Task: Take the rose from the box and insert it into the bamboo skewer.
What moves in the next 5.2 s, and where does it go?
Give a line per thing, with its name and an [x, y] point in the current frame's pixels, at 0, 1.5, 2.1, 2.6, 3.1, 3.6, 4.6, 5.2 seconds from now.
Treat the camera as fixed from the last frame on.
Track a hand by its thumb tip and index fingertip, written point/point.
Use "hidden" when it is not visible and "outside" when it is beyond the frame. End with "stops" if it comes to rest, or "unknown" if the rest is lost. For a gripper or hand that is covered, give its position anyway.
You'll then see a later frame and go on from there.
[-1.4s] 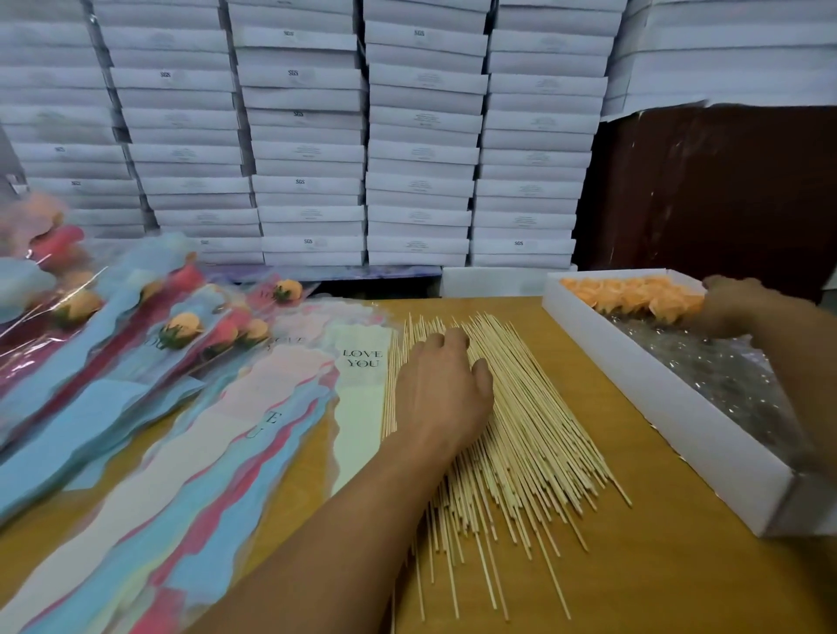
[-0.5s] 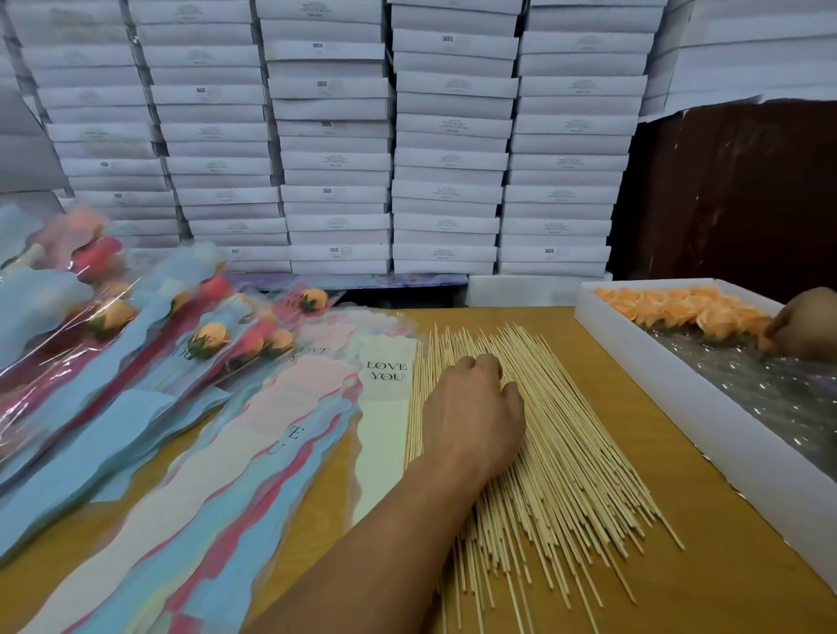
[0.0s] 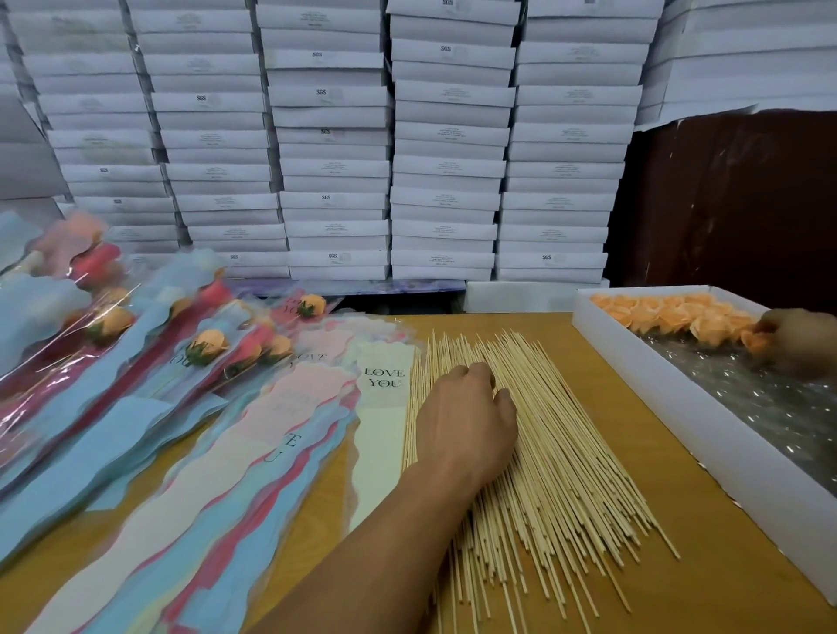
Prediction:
orange rose head: [756, 340] [447, 343] [450, 340] [429, 322] [429, 320] [427, 315] [431, 315] [434, 326]
bamboo skewer: hidden hidden [559, 441] [551, 477] [557, 495] [550, 506] [553, 515] [567, 510]
left hand: [502, 380]/[492, 386] [452, 339]/[432, 331] [451, 336]/[447, 326] [427, 320]/[445, 324] [423, 315]/[437, 319] [415, 310]/[428, 312] [425, 315]/[432, 315] [427, 322]/[426, 315]
right hand: [745, 356]/[753, 343] [501, 400]/[517, 403] [518, 373]/[498, 369] [503, 368]/[468, 342] [469, 374]/[436, 374] [456, 369]/[418, 339] [454, 371]/[419, 345] [462, 373]/[433, 382]

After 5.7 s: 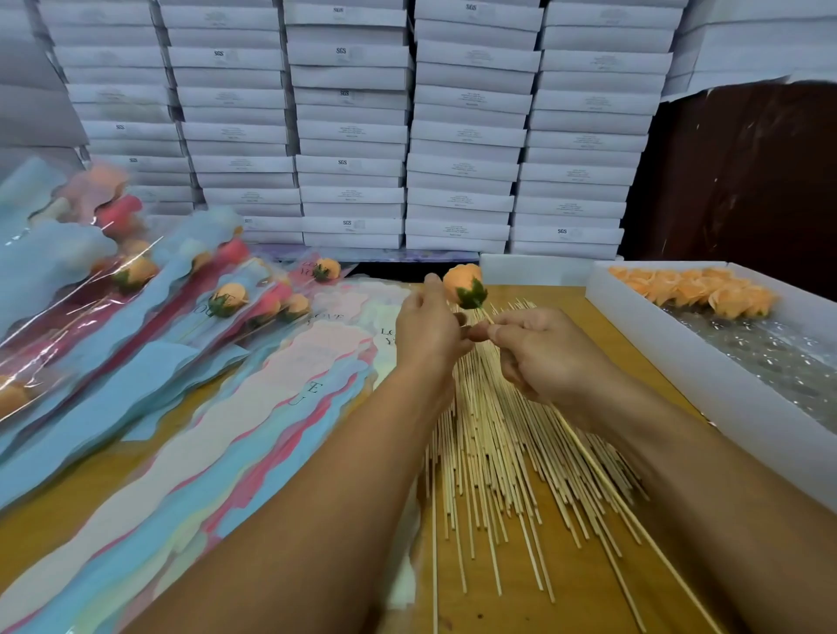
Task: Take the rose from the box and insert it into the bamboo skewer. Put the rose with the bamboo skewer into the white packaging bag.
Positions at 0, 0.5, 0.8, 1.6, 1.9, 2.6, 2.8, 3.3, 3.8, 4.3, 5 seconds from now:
orange rose head: [464, 286] [473, 293] [471, 297] [484, 275] [507, 270] [538, 263] [504, 274] [488, 287] [487, 293] [478, 304] [524, 204]
bamboo skewer: [587, 454] [583, 463] [583, 461] [575, 452] [574, 449] [569, 448] [575, 453] [586, 455] [583, 464] [594, 464] [527, 324]
white wavy packaging bag: [199, 444] [199, 444] [345, 336] [280, 502] hidden [551, 465] [571, 476] [507, 478] [506, 492] [481, 496] [423, 494]
left hand: [437, 282]/[453, 292] [343, 329]/[326, 321] [330, 343]/[313, 361] [343, 312]/[342, 329] [458, 344]/[450, 364] [480, 314]/[484, 363] [447, 300]/[453, 352] [436, 353]/[431, 323] [437, 351]/[434, 350] [431, 340]/[424, 335] [446, 382]/[452, 373]
right hand: [491, 322]/[465, 337] [493, 329]/[472, 338] [492, 331]/[471, 341] [481, 317]/[479, 328] [479, 298]/[480, 319] [508, 311]/[521, 324] [486, 331]/[493, 343] [474, 351]/[492, 365] [465, 357]/[482, 370] [472, 324]/[486, 368] [522, 245]/[497, 246]

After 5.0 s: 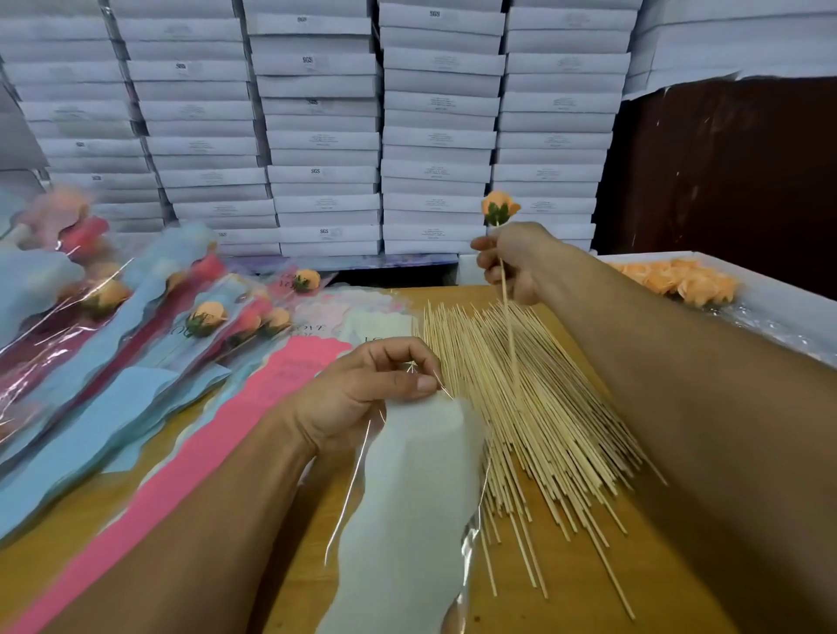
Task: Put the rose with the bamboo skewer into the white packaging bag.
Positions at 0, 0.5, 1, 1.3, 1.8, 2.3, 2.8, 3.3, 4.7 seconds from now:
orange rose head: [498, 208] [520, 180] [482, 204] [450, 231] [421, 271] [457, 317] [446, 330] [446, 335] [501, 301]
bamboo skewer: [509, 324] [479, 299] [454, 306] [440, 335] [428, 334] [453, 363] hidden hidden hidden
white wavy packaging bag: [412, 516] [412, 525] [422, 519] [430, 507] [426, 500] [414, 520] [416, 513] [423, 508] [412, 474]
left hand: [432, 390]/[437, 381] [435, 394]/[442, 385] [430, 375]/[433, 366] [423, 359]/[423, 351] [430, 360]/[433, 351] [441, 379]/[443, 371] [438, 368]/[439, 362] [437, 354]/[430, 345] [449, 413]/[459, 417]
right hand: [499, 248]/[474, 250] [504, 230]/[486, 223] [463, 261]/[443, 263] [435, 286]/[413, 298] [431, 310]/[417, 350] [456, 300]/[441, 292] [435, 316]/[443, 311] [434, 306]/[440, 326] [514, 279]/[540, 279]

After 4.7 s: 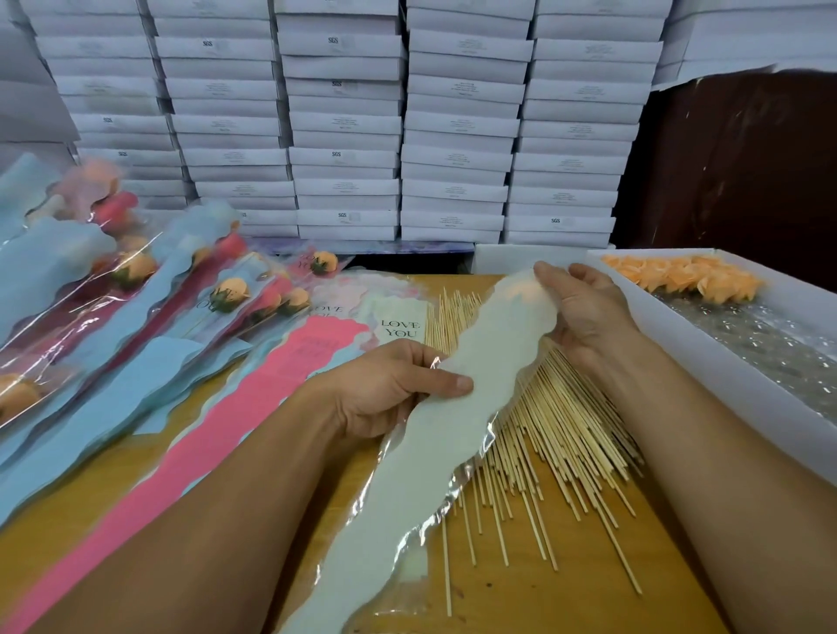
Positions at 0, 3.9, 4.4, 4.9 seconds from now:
orange rose head: [521, 288] hidden hidden [53, 163]
white wavy packaging bag: [425, 451] hidden hidden outside
right hand: [534, 267]/[559, 269] [411, 365]/[412, 384] [411, 365]/[412, 383] [413, 359]/[411, 376]

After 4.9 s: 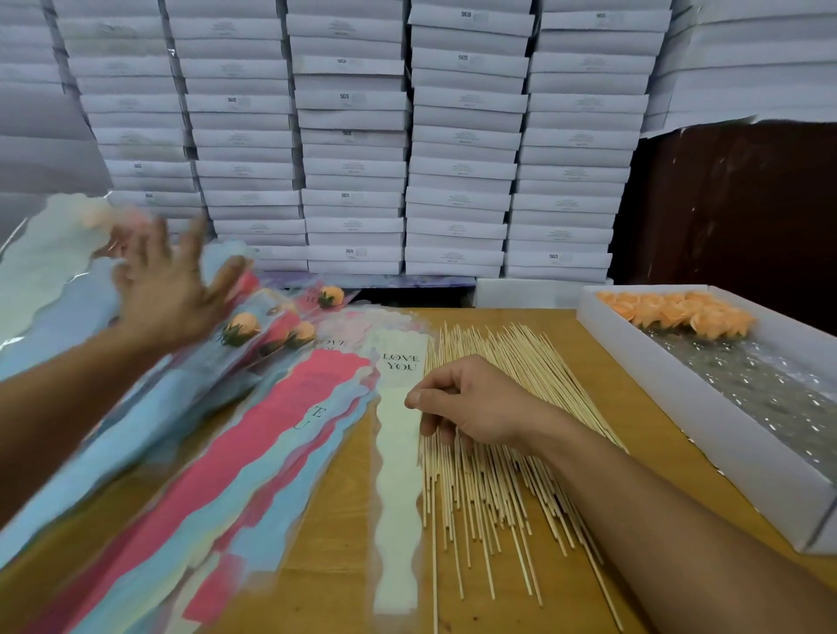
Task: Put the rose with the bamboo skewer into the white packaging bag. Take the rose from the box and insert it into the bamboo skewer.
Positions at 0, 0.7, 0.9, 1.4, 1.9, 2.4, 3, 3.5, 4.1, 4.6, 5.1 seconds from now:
orange rose head: hidden outside outside hidden hidden hidden [654, 329] [475, 333] [443, 313] [428, 310] [405, 325]
bamboo skewer: hidden hidden hidden hidden hidden hidden hidden hidden hidden [526, 419] [527, 456]
left hand: [231, 257]/[189, 218] [466, 335]/[451, 329] [476, 339]/[459, 328] [483, 345]/[468, 332] unknown
right hand: [410, 393]/[409, 409] [487, 336]/[496, 323] [528, 288]/[541, 274] [703, 340]/[738, 341] unknown

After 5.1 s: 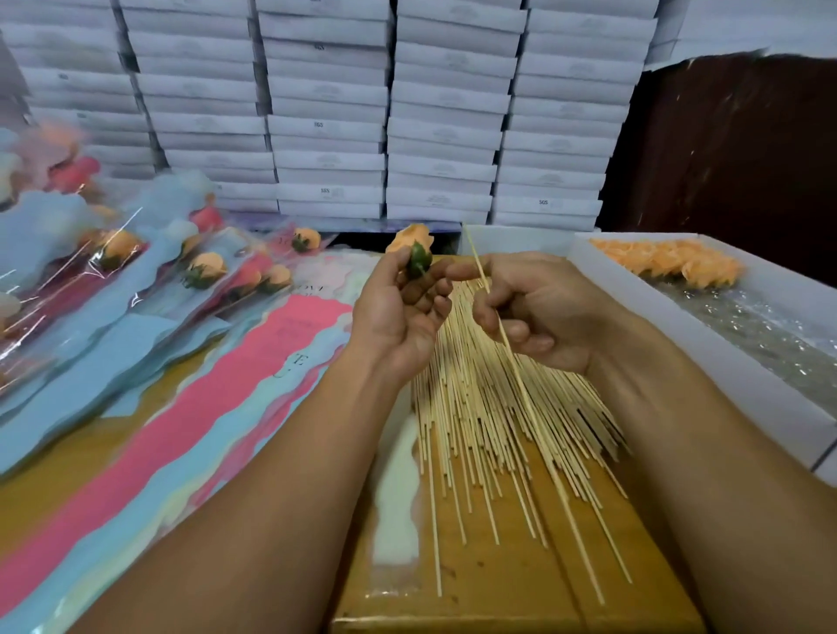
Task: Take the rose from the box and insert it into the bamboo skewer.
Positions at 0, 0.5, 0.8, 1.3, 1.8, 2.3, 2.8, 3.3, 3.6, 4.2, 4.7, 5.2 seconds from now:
orange rose head: [412, 247] [410, 239] [409, 239] [410, 239] [410, 239] [412, 245] [424, 252] [455, 254] [453, 257] [445, 259] [450, 276] [464, 247]
bamboo skewer: [528, 403] [521, 430] [548, 426] [546, 427] [533, 424] [530, 429] [564, 425] [562, 430] [556, 431] [549, 430] [507, 431] [537, 416]
pink wavy packaging bag: [190, 416] [190, 416] [190, 416] [190, 416] [190, 416] [190, 416] [190, 416] [190, 416] [227, 400] [311, 311] [239, 416] [318, 489]
left hand: [418, 253]/[436, 262] [411, 241]/[432, 254] [408, 243]/[429, 257] [405, 244]/[424, 254] [405, 243]/[420, 248] [421, 255]/[427, 259] [411, 262]/[439, 287] [337, 285]/[338, 297] [309, 321]/[295, 314] [305, 320]/[290, 331] [312, 306]/[294, 323] [473, 308]/[436, 320]
right hand: [484, 298]/[450, 282] [446, 305]/[410, 299] [437, 295]/[399, 270] [440, 292]/[408, 255] [438, 293]/[407, 258] [438, 298]/[408, 290] [456, 295]/[429, 290] [476, 291]/[455, 289] [471, 295]/[453, 288] [464, 301]/[448, 309] [461, 320]/[444, 320] [439, 308]/[457, 305]

